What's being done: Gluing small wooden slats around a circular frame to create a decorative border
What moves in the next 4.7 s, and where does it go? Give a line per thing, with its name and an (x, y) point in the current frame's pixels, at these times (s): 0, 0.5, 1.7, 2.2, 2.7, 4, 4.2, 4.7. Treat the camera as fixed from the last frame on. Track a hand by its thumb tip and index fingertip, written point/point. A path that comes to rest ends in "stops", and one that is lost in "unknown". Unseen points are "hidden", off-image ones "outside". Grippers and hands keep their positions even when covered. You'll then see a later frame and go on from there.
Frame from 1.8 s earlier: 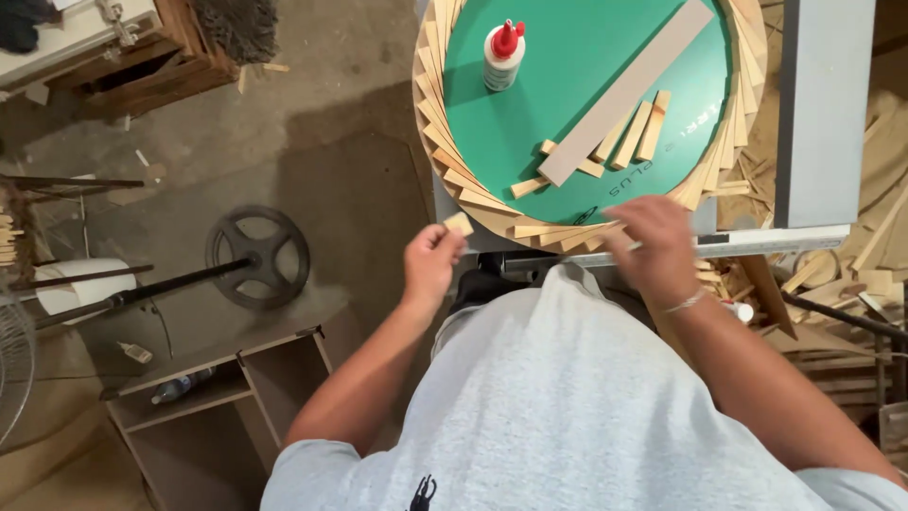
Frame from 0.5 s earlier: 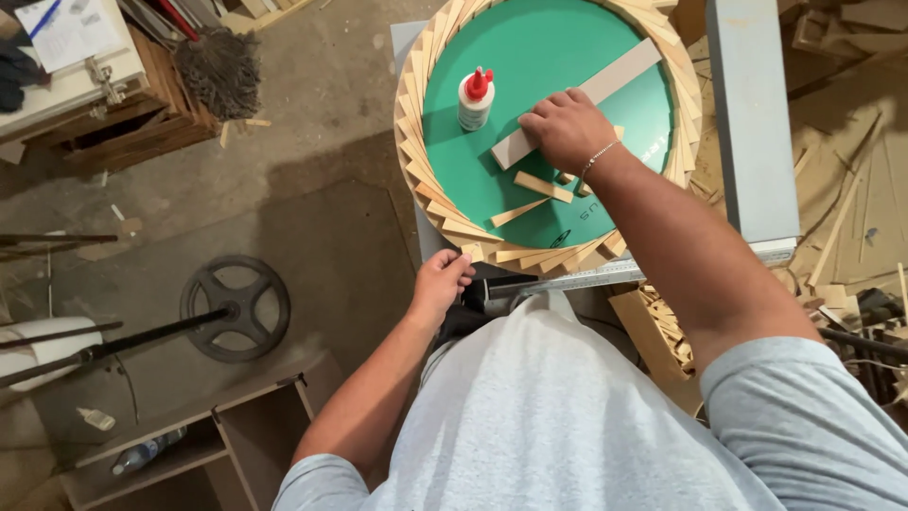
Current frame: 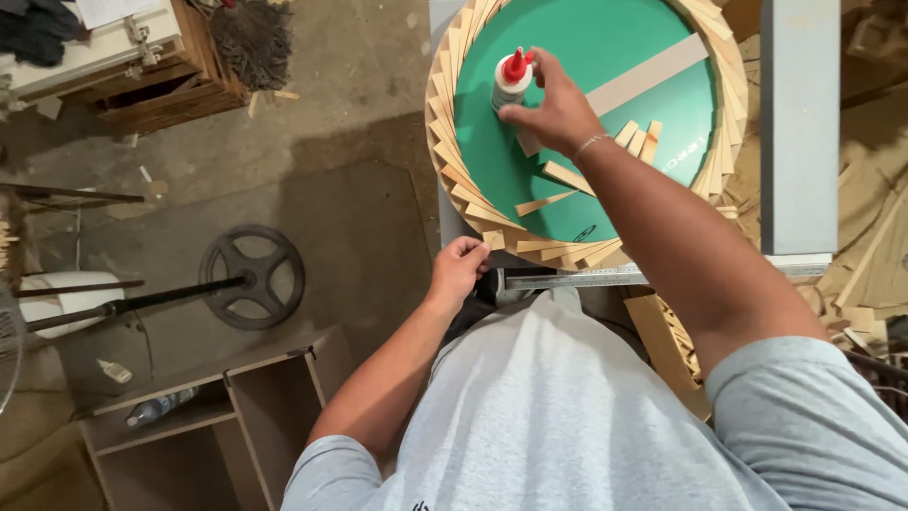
white glue bottle with red nozzle: (512, 81) (518, 82) (678, 279) (695, 297) (721, 326) (732, 284) (703, 303) (640, 157)
small square wooden block: (494, 240) (477, 227) (467, 189) stops
tapered wooden slat: (543, 203) (543, 203) (566, 202) (595, 230) (611, 263) (607, 254) (606, 253) (526, 245)
left hand: (486, 245)/(486, 253) (468, 230)/(469, 238) (543, 208)/(539, 205) (584, 227)/(592, 235) (597, 259)/(604, 271) (594, 248)/(602, 267) (590, 251)/(599, 262) (517, 257)/(524, 257)
right hand: (499, 114)/(528, 53) (496, 103)/(521, 56) (673, 316)/(706, 274) unknown

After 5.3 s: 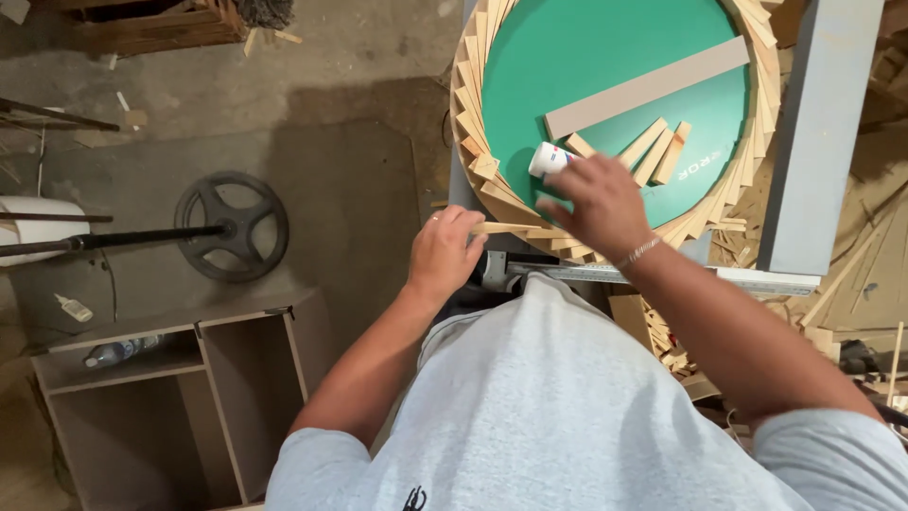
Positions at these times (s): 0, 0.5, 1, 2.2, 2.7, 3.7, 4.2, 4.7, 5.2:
white glue bottle with red nozzle: (553, 163) (574, 168) stops
small square wooden block: (485, 166) (486, 166) (475, 167) (483, 205) (483, 205) (471, 205) (480, 173) (492, 178) (492, 178)
tapered wooden slat: (502, 229) (525, 216) (530, 219) (525, 214) (525, 213) (526, 214) (521, 213) (528, 217) (529, 216)
left hand: (482, 241)/(481, 222) (498, 186)/(479, 166) (483, 189)/(461, 175) (496, 220)/(473, 201) (495, 218)/(475, 200) (468, 207)/(467, 205) (478, 175)/(469, 173) (497, 213)/(488, 216) (503, 215)/(498, 212)
right hand: (540, 203)/(549, 187) (555, 227)/(563, 231) (562, 229)/(572, 234) (548, 223)/(555, 224) (552, 221)/(556, 218) (545, 224)/(555, 221) (529, 227)/(545, 223) (568, 233)/(572, 231) (561, 235)/(564, 235)

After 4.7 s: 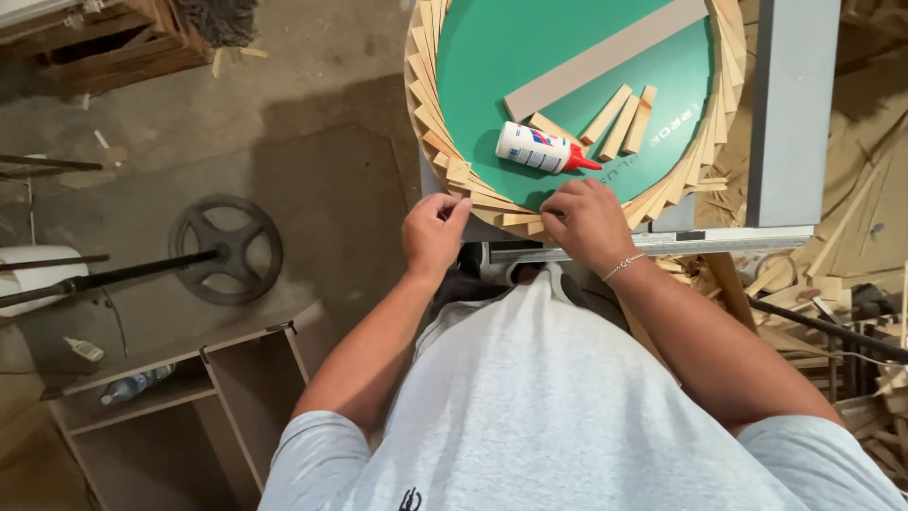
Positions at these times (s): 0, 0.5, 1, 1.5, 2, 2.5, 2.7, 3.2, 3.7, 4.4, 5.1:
tapered wooden slat: (501, 204) (501, 203) (503, 203) (500, 205) (514, 221) (565, 233) (575, 244) (575, 223) (593, 259) (636, 280) (677, 300)
left hand: (469, 205)/(460, 209) (475, 206)/(470, 204) (473, 208)/(468, 201) (471, 211)/(466, 207) (475, 211)/(474, 207) (527, 235)/(526, 237) (563, 245)/(579, 255) (559, 220)/(579, 236) (584, 248)/(591, 273) (639, 298)/(636, 297) (679, 290)/(682, 314)
right hand: (543, 215)/(547, 212) (536, 219)/(539, 218) (538, 213)/(545, 217) (534, 212)/(538, 215) (551, 215)/(558, 218) (602, 225)/(594, 209) (609, 213)/(599, 210) (563, 281)/(571, 215) (648, 218)/(630, 222) (664, 403)/(642, 266) (780, 220)/(815, 203)

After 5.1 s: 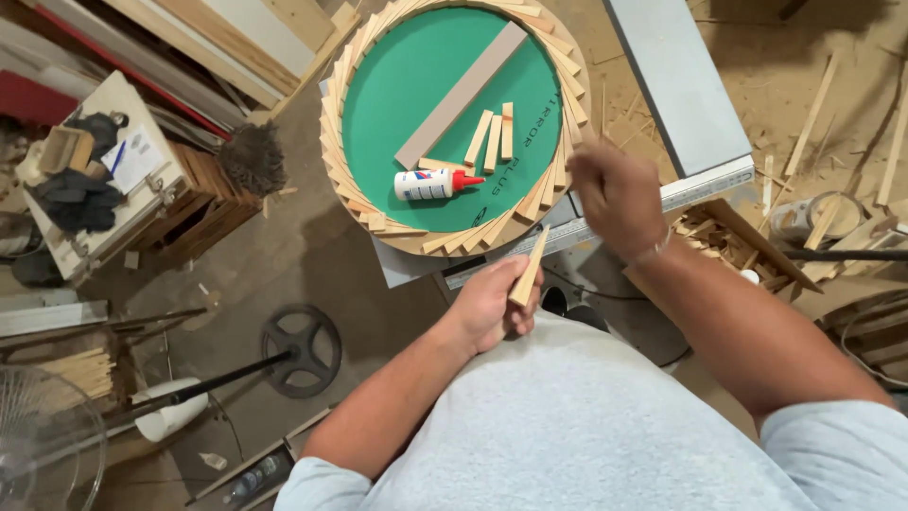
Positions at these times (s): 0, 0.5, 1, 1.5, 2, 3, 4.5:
tapered wooden slat: (529, 267) (564, 251) (597, 236) (600, 282) (612, 267) (632, 274) (567, 259)
left hand: (527, 258)/(538, 277) (563, 298)/(567, 271) (573, 291)/(590, 260) (599, 251)/(612, 255) (606, 257)/(613, 256) (618, 263)/(623, 285) (537, 263)/(548, 265)
right hand: (558, 173)/(562, 150) (534, 315)/(492, 209) (555, 348)/(504, 236) (607, 282)/(577, 166) (655, 197)/(651, 199) (637, 260)/(633, 262) (586, 233)/(590, 243)

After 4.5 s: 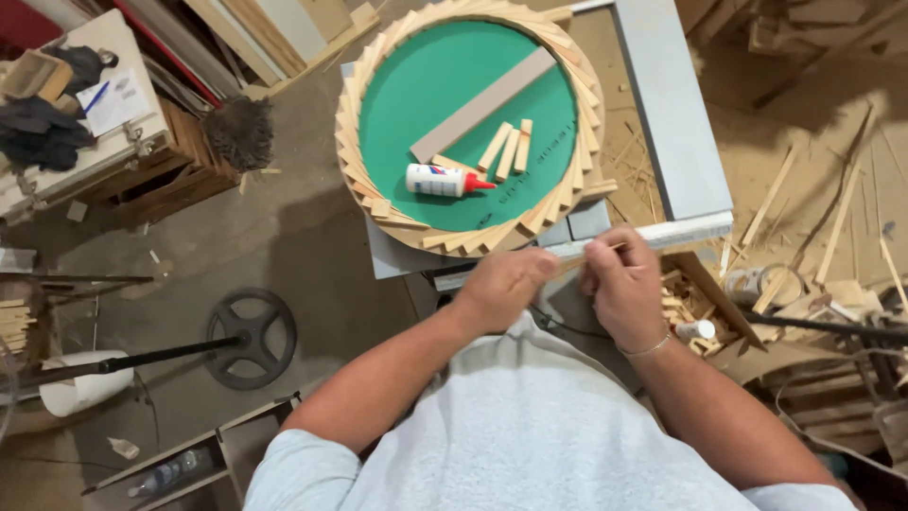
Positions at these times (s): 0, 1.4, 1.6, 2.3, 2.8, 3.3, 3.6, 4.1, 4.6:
white glue bottle with red nozzle: (443, 182) (443, 182) (443, 182) (443, 182) (443, 182) (443, 182) (432, 176) (414, 152) (389, 174)
tapered wooden slat: (575, 261) (419, 224) (390, 237) (395, 242) (407, 245) (384, 225) (354, 233) stops
left hand: (547, 260)/(554, 266) (405, 238)/(415, 238) (390, 246)/(395, 231) (394, 251)/(391, 238) (379, 250)/(385, 248) (364, 231)/(372, 227) (343, 236)/(334, 227) (349, 241)/(344, 227) (359, 238)/(354, 220)
right hand: (596, 239)/(598, 250) (431, 196)/(435, 214) (465, 204)/(464, 230) (414, 254)/(418, 229) (423, 248)/(422, 240) (396, 226)/(385, 221) (425, 195)/(421, 161) (381, 170)/(399, 126) (369, 183)/(391, 142)

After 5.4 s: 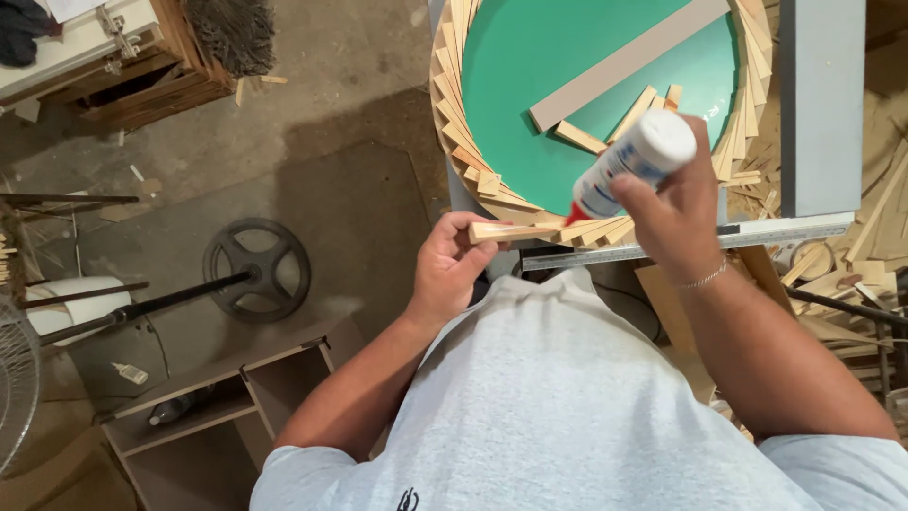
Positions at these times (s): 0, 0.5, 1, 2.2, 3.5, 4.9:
white glue bottle with red nozzle: (630, 168) (600, 146) (588, 162) stops
small square wooden block: (488, 183) (488, 183) (488, 183) (488, 183) (488, 183) (484, 211)
tapered wooden slat: (511, 233) (486, 231) (499, 226) (519, 215) (524, 206) (522, 207)
left hand: (495, 241)/(485, 222) (468, 229)/(458, 219) (478, 220)/(474, 217) (491, 220)/(487, 209) (486, 199)/(480, 169) (478, 223)/(471, 196)
right hand: (607, 180)/(642, 125) (571, 168)/(583, 166) (527, 239)/(543, 232) (556, 216)/(561, 218) (550, 213)/(563, 214) (539, 210)/(554, 204)

